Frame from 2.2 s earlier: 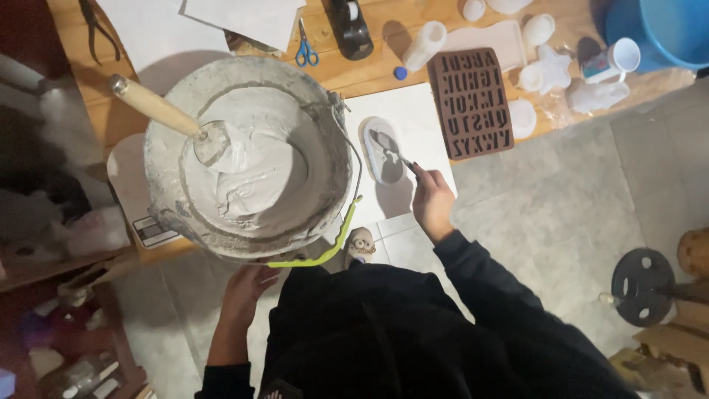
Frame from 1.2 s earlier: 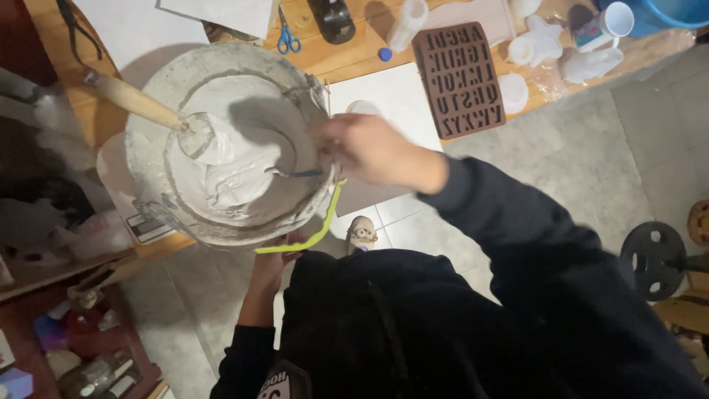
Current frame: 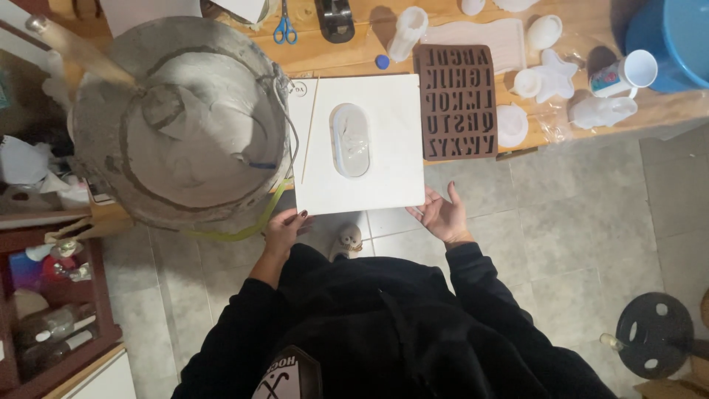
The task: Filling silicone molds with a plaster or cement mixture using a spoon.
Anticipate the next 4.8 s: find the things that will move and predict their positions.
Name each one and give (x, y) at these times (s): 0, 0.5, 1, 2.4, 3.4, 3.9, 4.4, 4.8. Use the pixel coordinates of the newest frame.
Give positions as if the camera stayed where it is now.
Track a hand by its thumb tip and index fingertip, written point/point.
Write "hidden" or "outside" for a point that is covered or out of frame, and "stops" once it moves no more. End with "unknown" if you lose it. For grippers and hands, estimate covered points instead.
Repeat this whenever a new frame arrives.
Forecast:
left hand: (304, 213)/(307, 209) (309, 216)/(308, 201) (269, 201)/(303, 198) (265, 200)/(309, 195) (273, 207)/(295, 206) (279, 201)/(298, 205) (292, 201)/(311, 206) (313, 165)/(321, 158)
right hand: (453, 179)/(414, 181) (440, 174)/(410, 179) (453, 176)/(417, 176) (446, 177)/(410, 179) (459, 176)/(416, 183) (401, 163)/(382, 157) (399, 151)/(375, 154) (385, 148)/(370, 150)

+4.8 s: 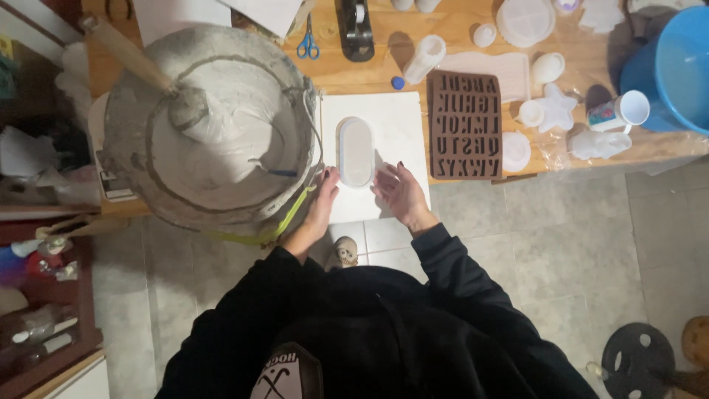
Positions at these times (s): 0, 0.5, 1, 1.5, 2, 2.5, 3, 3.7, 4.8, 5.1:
oval silicone mold: (354, 152) (360, 148) (361, 156) (360, 158) (363, 153) (375, 162) (375, 152) stops
left hand: (329, 174)/(334, 167) (329, 170)/(338, 168) (331, 146)/(340, 141) (331, 140)/(339, 134) (334, 136)/(344, 132) (342, 140)/(349, 134) (342, 139)/(353, 131) (343, 150)/(352, 146) (332, 156)/(342, 156) (347, 166)/(356, 167)
right hand: (400, 162)/(384, 163) (404, 162)/(388, 161) (406, 139)/(388, 136) (404, 131)/(388, 129) (407, 130)/(388, 130) (426, 140)/(412, 137) (420, 137)/(400, 132) (422, 144)/(406, 142) (423, 153)/(409, 150) (414, 162)/(403, 161)

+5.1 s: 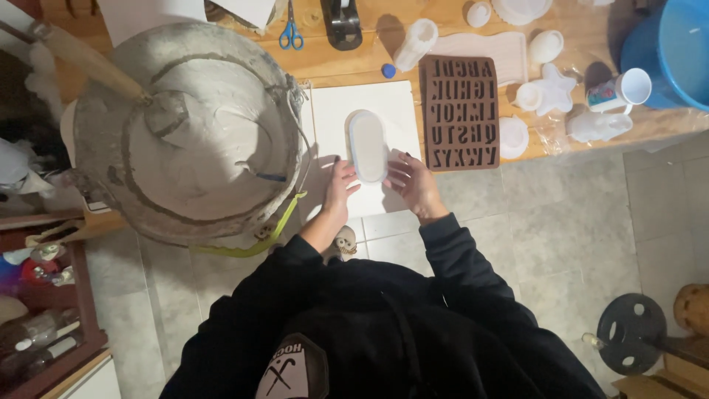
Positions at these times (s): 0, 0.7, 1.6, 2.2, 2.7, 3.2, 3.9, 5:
thin wooden skewer: (314, 133) (314, 133) (314, 133) (314, 133) (314, 133) (314, 133) (356, 189) (483, 171)
left hand: (338, 162)/(347, 162) (334, 166)/(342, 169) (331, 168)/(337, 169) (340, 165)/(346, 165) (332, 166)/(339, 167) (330, 220)/(335, 218) (356, 212)/(359, 194) (371, 228)/(379, 231)
right hand: (406, 157)/(395, 155) (413, 167)/(402, 165) (415, 168)/(407, 166) (409, 166)/(398, 166) (419, 170)/(406, 165) (352, 180)/(349, 180) (364, 225)/(371, 221) (449, 169)/(445, 169)

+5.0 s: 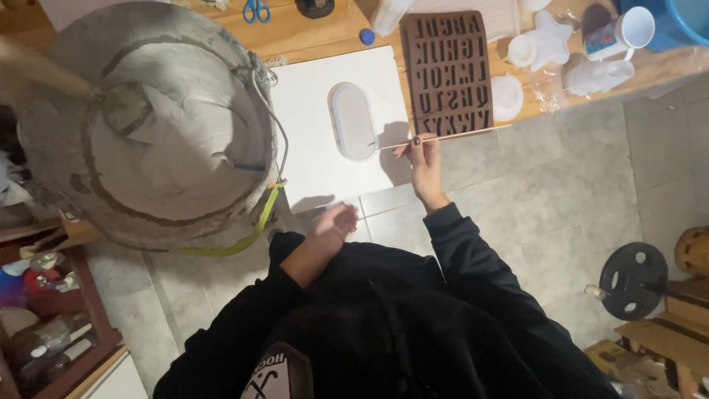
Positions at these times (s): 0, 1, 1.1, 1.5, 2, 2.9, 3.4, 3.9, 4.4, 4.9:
thin wooden skewer: (441, 137) (433, 136) (433, 136) (416, 125) (413, 127) (284, 124) (311, 104) stops
left hand: (343, 206)/(352, 209) (327, 204)/(338, 202) (327, 204)/(339, 202) (327, 204)/(340, 200) (327, 203)/(339, 200) (348, 219)/(356, 222) (335, 139)/(336, 128) (336, 138)/(337, 129) (328, 128)/(334, 124) (338, 85)/(339, 75)
right hand: (417, 139)/(413, 139) (402, 140)/(397, 143) (404, 139)/(399, 142) (386, 130)/(380, 130) (384, 131)/(377, 131) (299, 156)/(301, 126) (397, 133)/(390, 125) (404, 131)/(390, 124) (406, 125)/(394, 117) (388, 160)/(376, 153)

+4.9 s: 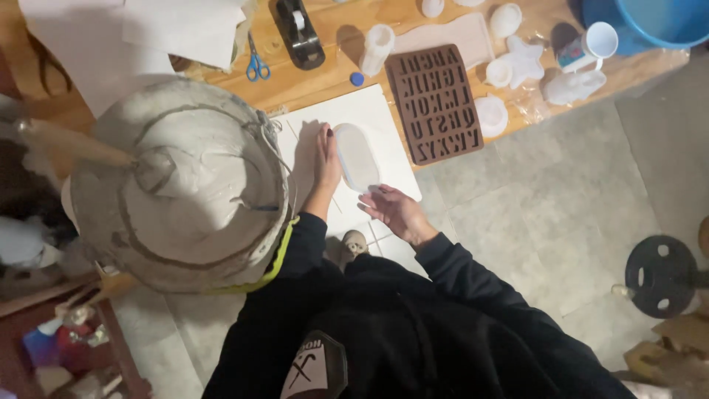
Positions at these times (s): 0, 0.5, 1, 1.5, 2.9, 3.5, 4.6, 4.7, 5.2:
oval silicone mold: (356, 157) (357, 144) (361, 151) (367, 147) (358, 138) stops
left hand: (329, 134)/(329, 125) (322, 169)/(329, 167) (294, 175)/(293, 161) (316, 159)/(323, 151) (357, 166)/(327, 126) (355, 169)/(331, 118) (357, 165)/(328, 112) stops
right hand: (383, 195)/(371, 190) (405, 132)/(398, 126) (425, 111)/(413, 108) (405, 119)/(393, 116) (384, 158)/(369, 104) (380, 159)/(360, 103) (380, 155)/(363, 100) (377, 154)/(361, 102) (380, 153)/(365, 97)

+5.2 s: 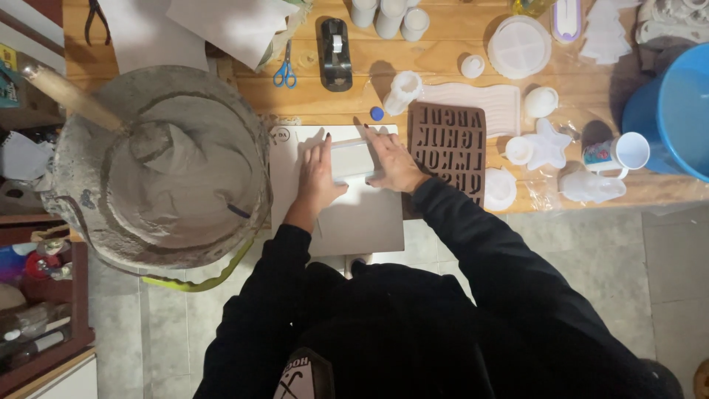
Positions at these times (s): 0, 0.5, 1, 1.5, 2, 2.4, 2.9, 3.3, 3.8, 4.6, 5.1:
oval silicone mold: (350, 161) (350, 162) (348, 164) (350, 159) (351, 159) (356, 157) (432, 128) (542, 133) (599, 160) (684, 96) outside
left hand: (346, 187)/(327, 135) (345, 187)/(325, 135) (342, 186)/(320, 134) (343, 185)/(322, 131) (331, 180)/(323, 153) (334, 179)/(323, 150) (385, 167)/(372, 110) (475, 209)/(447, 102) (539, 258)/(509, 128) (531, 190)/(526, 46) outside
right hand: (372, 184)/(367, 127) (369, 184)/(368, 128) (374, 185)/(373, 126) (373, 184)/(375, 122) (391, 159)/(388, 155) (401, 147)/(392, 141) (516, 155)/(489, 116) (615, 190)/(626, 107) (665, 207)/(652, 131) outside outside

